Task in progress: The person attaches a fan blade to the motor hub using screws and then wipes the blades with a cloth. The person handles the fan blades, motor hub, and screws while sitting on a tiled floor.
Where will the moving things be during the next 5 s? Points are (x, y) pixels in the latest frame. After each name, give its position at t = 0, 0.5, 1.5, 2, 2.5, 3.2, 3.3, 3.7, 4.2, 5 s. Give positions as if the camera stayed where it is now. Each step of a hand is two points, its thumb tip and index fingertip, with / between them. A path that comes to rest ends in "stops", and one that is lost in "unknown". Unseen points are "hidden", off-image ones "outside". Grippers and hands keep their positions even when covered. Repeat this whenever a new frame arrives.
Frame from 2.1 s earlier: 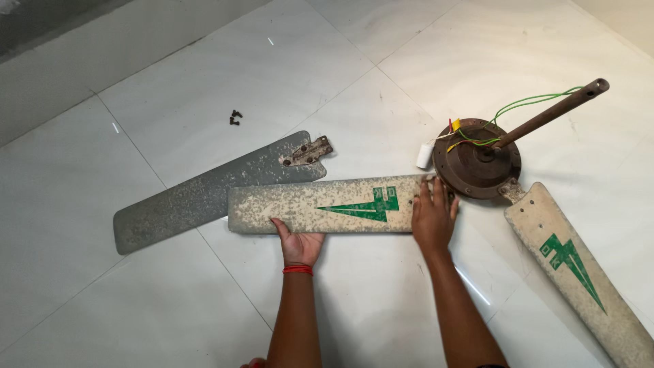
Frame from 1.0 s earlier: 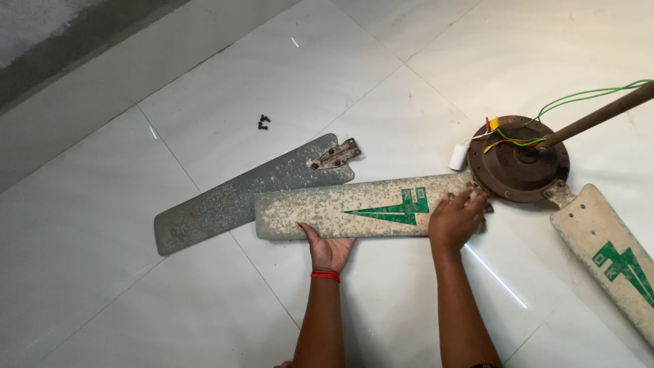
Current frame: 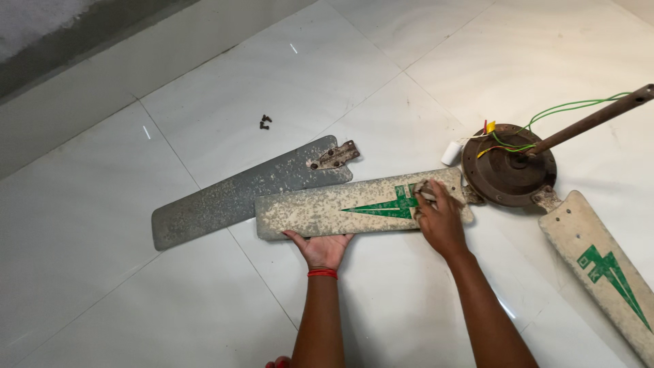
cream fan blade with green logo: (364, 205) (353, 204) (375, 222) (371, 219) (343, 214) (374, 203) (373, 201) (367, 197) (370, 193) (365, 189)
brown and white striped cloth: (427, 192) (460, 227) (289, 203) (449, 212) (499, 241) (512, 247) stops
left hand: (282, 233)/(317, 205) (294, 218)/(310, 200) (277, 231)/(280, 206) (279, 228)/(298, 202) (248, 246)/(261, 207) (413, 232)/(406, 217) (416, 229)/(410, 216) (401, 210)/(401, 204) (399, 207)/(403, 207) (396, 205)/(403, 208)
right hand: (421, 215)/(414, 196) (449, 233)/(450, 217) (277, 231)/(273, 212) (444, 218)/(447, 204) (527, 211)/(518, 210) (485, 190)/(483, 189) (479, 185)/(478, 185) (468, 181)/(473, 178) stops

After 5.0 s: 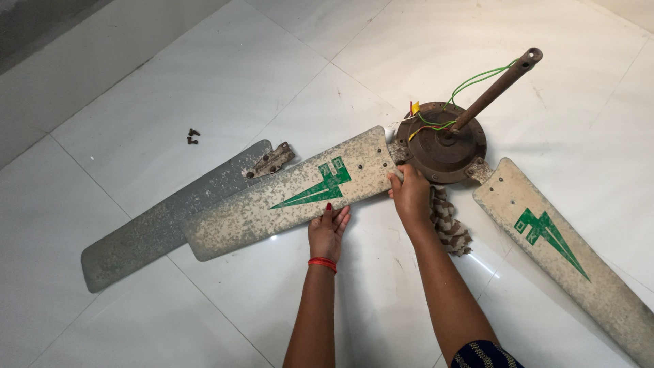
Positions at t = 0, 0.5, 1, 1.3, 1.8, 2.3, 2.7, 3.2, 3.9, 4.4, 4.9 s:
cream fan blade with green logo: (293, 195) (292, 193) (295, 193) (297, 190) (298, 189) (301, 194) (318, 196) (316, 195) (290, 201) (290, 201) (297, 196)
small dark screw: (196, 133) (196, 133) (196, 133) (196, 133) (196, 133) (196, 133) (196, 133) (246, 149) (329, 175) (370, 162) (410, 149)
small dark screw: (194, 142) (194, 142) (194, 142) (194, 142) (194, 142) (194, 142) (194, 142) (252, 157) (325, 175) hidden hidden
left hand: (328, 207)/(337, 208) (326, 205)/(336, 207) (329, 206)/(343, 210) (330, 204)/(344, 211) (328, 215)/(335, 224) (277, 233)/(253, 223) (276, 226)/(248, 219) (275, 236)/(250, 220) (313, 178)/(332, 168) (372, 112)/(385, 122) (396, 184)/(404, 196)
right hand: (388, 175)/(398, 169) (388, 176)/(397, 171) (388, 175)/(399, 173) (388, 176)/(400, 174) (391, 177)/(407, 173) (278, 180)/(278, 171) (180, 155)/(175, 136) (210, 152)/(208, 148) (333, 179)/(331, 176) (411, 146)/(404, 147) (419, 150)/(415, 144)

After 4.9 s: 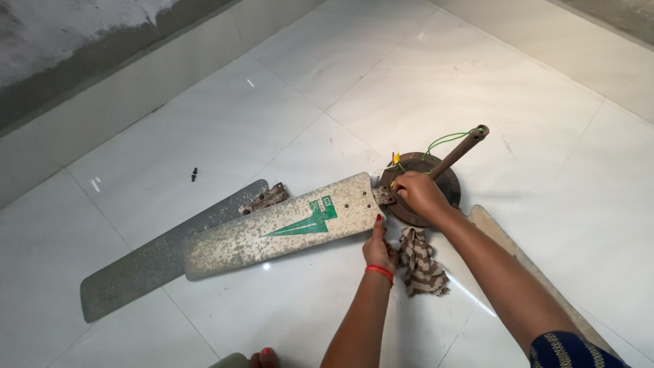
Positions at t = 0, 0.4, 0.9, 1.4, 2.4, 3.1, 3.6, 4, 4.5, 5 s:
cream fan blade with green logo: (286, 227) (291, 233) (289, 227) (276, 230) (282, 227) (282, 227) (283, 229) (279, 211) (267, 214) (268, 229)
small dark screw: (393, 187) (396, 185) (397, 182) (394, 182) hidden hidden hidden hidden hidden (426, 199)
left hand: (379, 219)/(387, 231) (366, 213)/(374, 222) (367, 209)/(373, 212) (367, 209)/(374, 213) (368, 209)/(378, 219) (366, 208)/(376, 218) (367, 211)/(376, 218) (356, 204)/(362, 206) (346, 202)/(350, 200) (371, 211)/(383, 221)
right hand: (399, 191)/(396, 185) (395, 182)/(391, 177) (397, 180)/(394, 175) (397, 179)/(394, 174) (394, 179)/(398, 180) (385, 183)/(404, 182) (389, 170)/(388, 166) (397, 233)/(396, 229) (369, 226)/(365, 217) (425, 201)/(426, 192)

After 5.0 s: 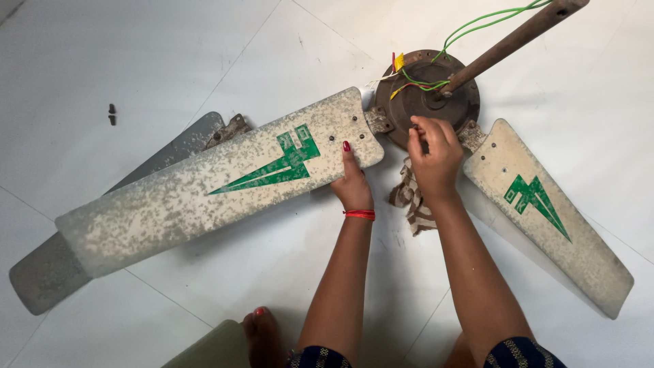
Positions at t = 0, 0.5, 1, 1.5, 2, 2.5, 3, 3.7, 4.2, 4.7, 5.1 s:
cream fan blade with green logo: (227, 182) (224, 181) (235, 171) (232, 154) (245, 163) stops
small dark screw: (415, 127) (407, 123) (396, 122) (386, 130) (384, 128) hidden hidden hidden hidden (382, 131) (381, 129)
left hand: (347, 148)/(363, 158) (348, 149)/(362, 160) (346, 149)/(355, 161) (338, 142)/(345, 148) (339, 146)/(347, 154) (340, 143)/(352, 160) stops
right hand: (414, 132)/(416, 121) (409, 126)/(408, 117) (399, 125)/(400, 115) (387, 135)/(389, 126) (384, 132)/(388, 127) (392, 132)/(386, 128) (389, 132)/(387, 130) (383, 136)/(386, 120) (382, 135)/(388, 124) (384, 134)/(382, 121) (382, 134)/(392, 127)

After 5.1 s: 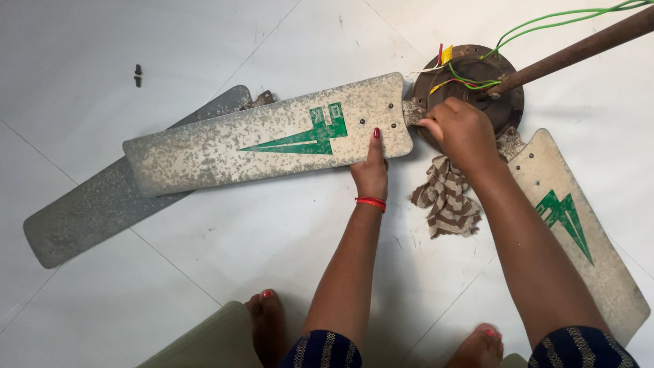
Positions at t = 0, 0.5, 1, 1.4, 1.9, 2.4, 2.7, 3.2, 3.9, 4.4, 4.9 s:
small dark screw: hidden hidden hidden hidden hidden hidden hidden hidden hidden (414, 146) (422, 96)
left hand: (377, 133)/(386, 153) (375, 134)/(384, 149) (374, 133)/(384, 148) (375, 135)/(383, 152) (376, 134)/(385, 151) (375, 134)/(384, 148) (377, 134)/(386, 153) (376, 134)/(384, 148) (391, 147)/(415, 175) (385, 123)/(419, 130) (344, 147)/(352, 149)
right hand: (420, 125)/(433, 119) (418, 125)/(434, 118) (419, 122)/(425, 112) (418, 123)/(422, 114) (422, 123)/(426, 115) (419, 127)/(428, 117) (420, 123)/(430, 117) (423, 123)/(431, 117) (424, 133)/(440, 122) (422, 149)/(418, 138) (427, 104)/(426, 94)

